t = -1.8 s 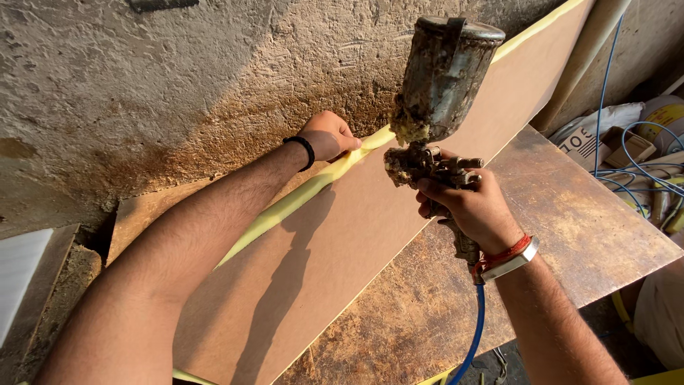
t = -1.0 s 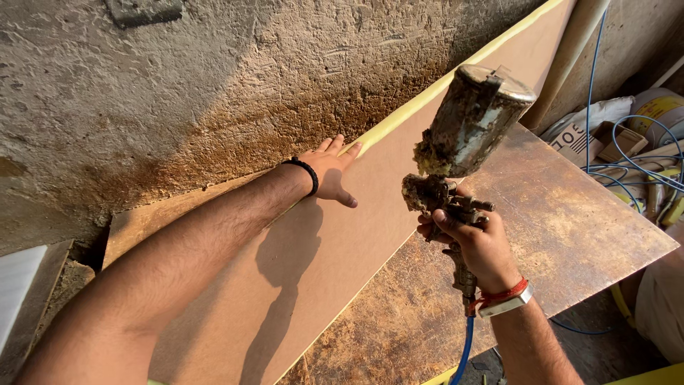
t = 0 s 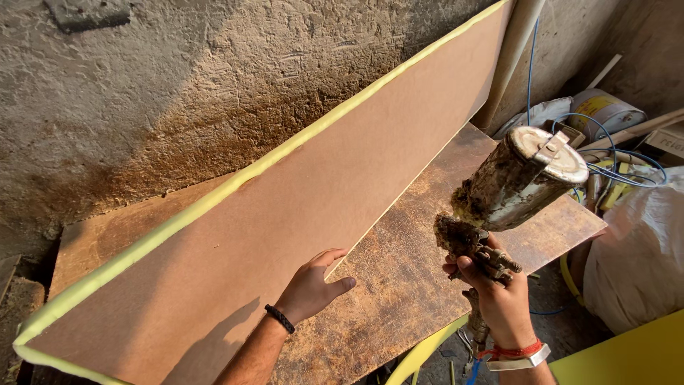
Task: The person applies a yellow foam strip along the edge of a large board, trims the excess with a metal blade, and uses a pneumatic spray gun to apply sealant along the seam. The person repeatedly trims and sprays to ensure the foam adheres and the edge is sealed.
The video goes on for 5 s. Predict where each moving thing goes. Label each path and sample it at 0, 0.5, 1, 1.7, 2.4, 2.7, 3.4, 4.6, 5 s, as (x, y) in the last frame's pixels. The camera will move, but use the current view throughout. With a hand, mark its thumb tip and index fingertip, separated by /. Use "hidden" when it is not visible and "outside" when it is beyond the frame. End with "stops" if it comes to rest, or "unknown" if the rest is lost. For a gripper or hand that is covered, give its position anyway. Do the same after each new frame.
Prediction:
metal pneumatic spray gun: (486, 219) (533, 221) (555, 141) (512, 80) (447, 45) (434, 44) (450, 41) (419, 57) (429, 53)
yellow foam strip: (294, 143) (294, 143) (294, 143) (294, 143) (322, 125) (332, 131) (359, 104) (314, 142) (313, 141)
left hand: (356, 282)/(344, 250) (354, 268)/(362, 274) (433, 213)/(427, 213) (409, 88)/(396, 82) (380, 77)/(371, 80) (388, 79)/(377, 82) (402, 81)/(384, 76) (369, 90)/(359, 93) (370, 86)/(358, 93)
right hand: (463, 258)/(467, 234) (507, 260)/(511, 235) (540, 175)/(538, 161) (500, 107)/(499, 92) (446, 72)/(438, 63) (434, 71)/(428, 71) (450, 67)/(442, 60) (422, 86)/(413, 78) (429, 81)/(420, 74)

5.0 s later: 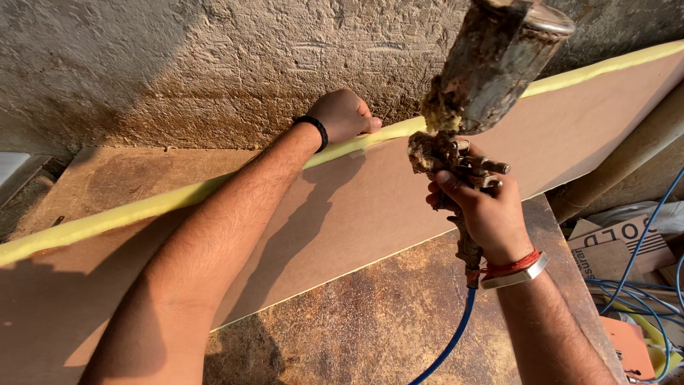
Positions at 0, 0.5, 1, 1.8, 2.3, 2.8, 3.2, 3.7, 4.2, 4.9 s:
metal pneumatic spray gun: (466, 126) (494, 158) (568, 135) (547, 104) (585, 103) (634, 96) (639, 99) (558, 146) (575, 154) (599, 161)
yellow foam strip: (337, 151) (376, 141) (399, 129) (399, 133) (400, 134) (392, 137) (392, 138) (366, 140) (375, 136) (391, 131)
left hand: (382, 131)/(369, 132) (382, 186)/(382, 128) (419, 162)/(400, 108) (441, 114)/(431, 116) (443, 117)/(429, 117) (442, 117)/(432, 116) (448, 112)/(435, 113) (417, 139)/(439, 96) (446, 132)/(454, 98) (484, 123)/(498, 83)
right hand: (443, 173)/(443, 151) (472, 200)/(473, 175) (535, 180)/(539, 151) (521, 150)/(515, 132) (554, 143)/(559, 118) (591, 137)/(592, 123) (596, 139)/(594, 124) (534, 185)/(531, 166) (546, 191)/(548, 167) (570, 193)/(578, 168)

